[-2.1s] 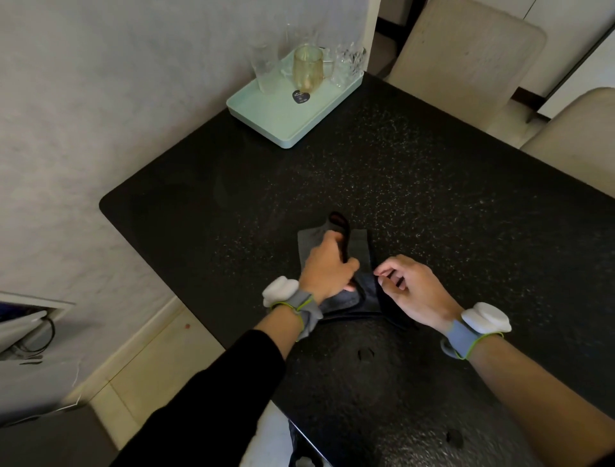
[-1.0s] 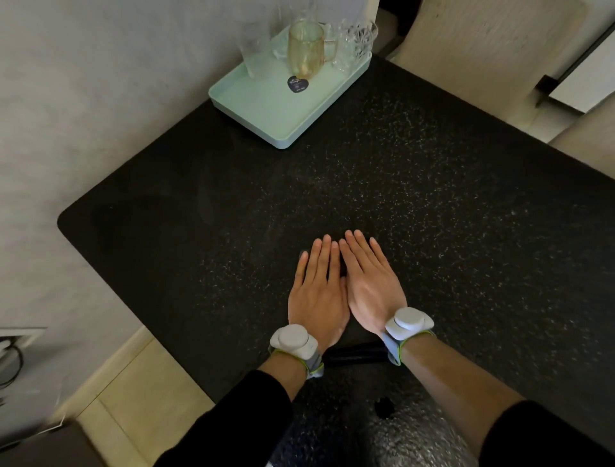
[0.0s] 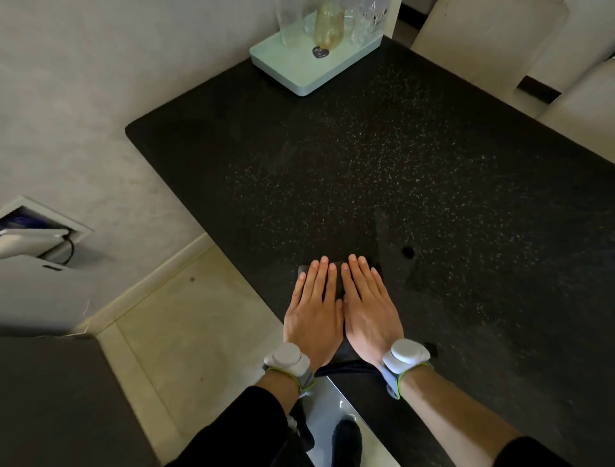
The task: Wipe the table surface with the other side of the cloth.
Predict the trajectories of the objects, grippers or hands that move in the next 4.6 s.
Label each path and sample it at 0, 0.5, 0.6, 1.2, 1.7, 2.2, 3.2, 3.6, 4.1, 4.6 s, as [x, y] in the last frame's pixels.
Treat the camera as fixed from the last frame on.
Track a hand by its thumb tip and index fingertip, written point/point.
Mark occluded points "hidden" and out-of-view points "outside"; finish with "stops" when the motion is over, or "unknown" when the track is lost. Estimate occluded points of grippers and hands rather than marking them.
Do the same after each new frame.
dark gray cloth: [340, 313] [335, 304] [326, 283] [274, 167] [260, 148] [259, 174] [256, 163] [255, 166] [263, 218] [303, 283]
left hand: [337, 297]/[328, 267] [330, 286]/[320, 256] [321, 270]/[313, 241] [266, 152]/[263, 138] [252, 141]/[248, 126] [254, 184]/[246, 166] [255, 163]/[239, 133] [252, 167]/[241, 143] [261, 223]/[250, 193] [301, 283]/[287, 250]
right hand: [346, 296]/[351, 268] [333, 291]/[341, 257] [327, 273]/[335, 241] [275, 156]/[280, 137] [259, 142]/[267, 124] [260, 186]/[265, 164] [258, 163]/[261, 129] [258, 165]/[261, 135] [265, 217]/[271, 187] [309, 277]/[314, 243]

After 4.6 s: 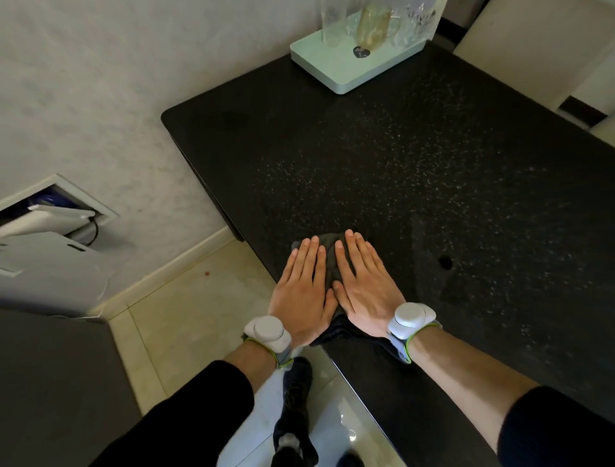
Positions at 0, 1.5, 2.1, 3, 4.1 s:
dark gray cloth: [332, 284] [401, 189] [426, 296] [448, 215] [432, 236]
left hand: [330, 284]/[317, 248] [399, 182]/[396, 161] [425, 294]/[425, 258] [447, 203]/[445, 179] [430, 232]/[427, 203]
right hand: [338, 279]/[346, 243] [409, 186]/[423, 168] [435, 297]/[454, 270] [458, 208]/[476, 188] [443, 234]/[460, 214]

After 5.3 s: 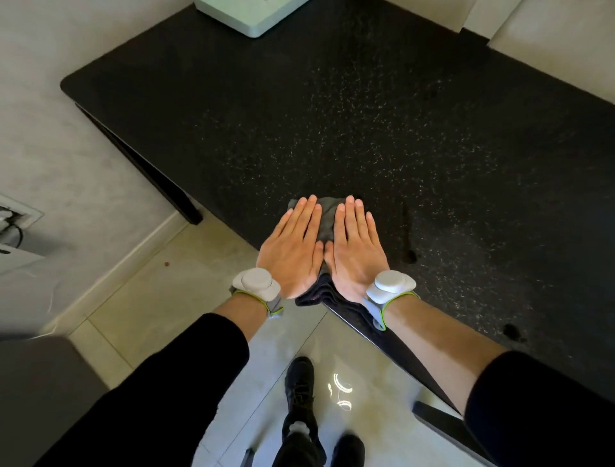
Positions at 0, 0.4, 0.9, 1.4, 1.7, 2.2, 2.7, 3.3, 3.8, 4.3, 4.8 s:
dark gray cloth: [326, 248] [274, 193] [290, 210] [374, 289] [404, 310] [403, 232] [407, 185] [425, 284] [447, 354] [456, 268] [470, 206]
left hand: [315, 238]/[310, 204] [266, 184]/[261, 157] [283, 204]/[275, 177] [371, 286]/[361, 248] [400, 304]/[389, 263] [402, 221]/[393, 190] [404, 174]/[399, 148] [421, 278]/[414, 241] [446, 348]/[437, 302] [456, 257]/[450, 223] [468, 199]/[466, 171]
right hand: [329, 238]/[345, 206] [280, 184]/[296, 157] [298, 205]/[312, 177] [386, 290]/[401, 255] [413, 308]/[428, 272] [414, 226]/[427, 199] [418, 178]/[432, 157] [436, 283]/[453, 253] [459, 354]/[476, 316] [469, 265]/[485, 238] [482, 207]/[499, 186]

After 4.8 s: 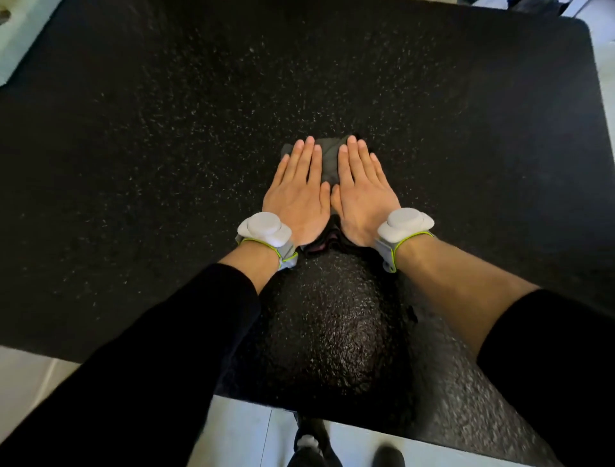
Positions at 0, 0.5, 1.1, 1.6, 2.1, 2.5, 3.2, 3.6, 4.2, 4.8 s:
dark gray cloth: [331, 189] [375, 267] [441, 370] [423, 265] [423, 184] [440, 236] [585, 429] [600, 443] [427, 366] [290, 320]
left hand: [322, 184]/[311, 150] [368, 265]/[353, 222] [435, 368]/[414, 316] [420, 255]/[405, 213] [420, 177]/[412, 142] [435, 230]/[427, 190] [592, 430]/[572, 364] [601, 442]/[594, 381] [418, 357]/[415, 305] [280, 314]/[274, 267]
right hand: [339, 187]/[351, 152] [386, 268]/[397, 225] [456, 371]/[458, 313] [433, 258]/[445, 218] [436, 183]/[451, 153] [453, 238]/[467, 202] [608, 435]/outside [613, 442]/outside [436, 363]/[460, 319] [299, 317]/[319, 272]

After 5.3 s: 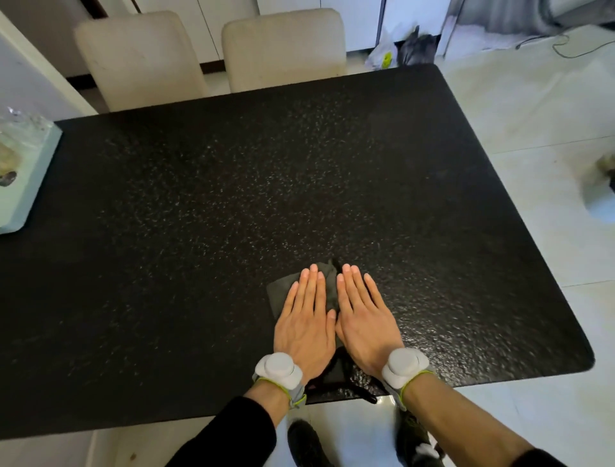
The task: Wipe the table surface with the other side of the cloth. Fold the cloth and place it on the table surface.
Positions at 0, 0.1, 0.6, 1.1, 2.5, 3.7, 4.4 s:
dark gray cloth: [325, 318] [333, 315] [399, 304] [407, 304] [414, 270] [506, 225] [432, 206]
left hand: [329, 309]/[315, 275] [349, 303]/[335, 269] [408, 284]/[396, 253] [384, 260]/[376, 256] [380, 231]/[393, 236] [479, 225]/[471, 228] [416, 214]/[401, 205]
right hand: [340, 308]/[346, 276] [360, 303]/[365, 271] [449, 294]/[449, 264] [411, 338]/[441, 340] [449, 269]/[428, 264] [519, 211]/[537, 205] [439, 225]/[427, 194]

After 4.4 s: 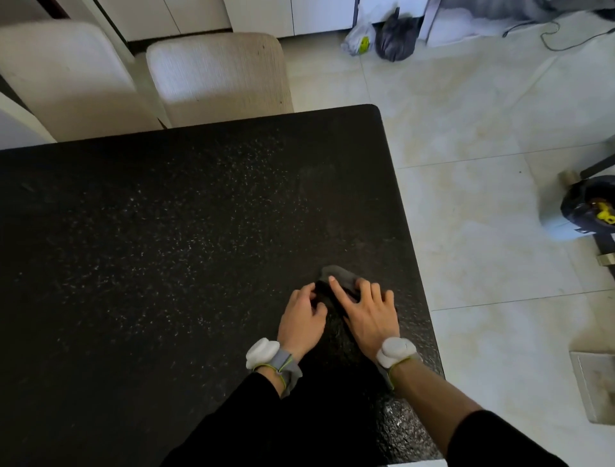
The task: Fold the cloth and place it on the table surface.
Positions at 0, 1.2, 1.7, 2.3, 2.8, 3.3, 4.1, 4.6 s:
dark gray cloth: [340, 289] [353, 274] [358, 312] [302, 359] [128, 425] outside outside outside
left hand: [322, 300]/[314, 282] [346, 271]/[343, 282] [342, 304]/[343, 305] [273, 387]/[259, 358] [84, 445]/[68, 427] outside outside outside
right hand: [344, 309]/[337, 276] [358, 292]/[354, 266] [354, 309]/[369, 298] [340, 351]/[337, 330] [172, 407]/[162, 381] outside outside outside

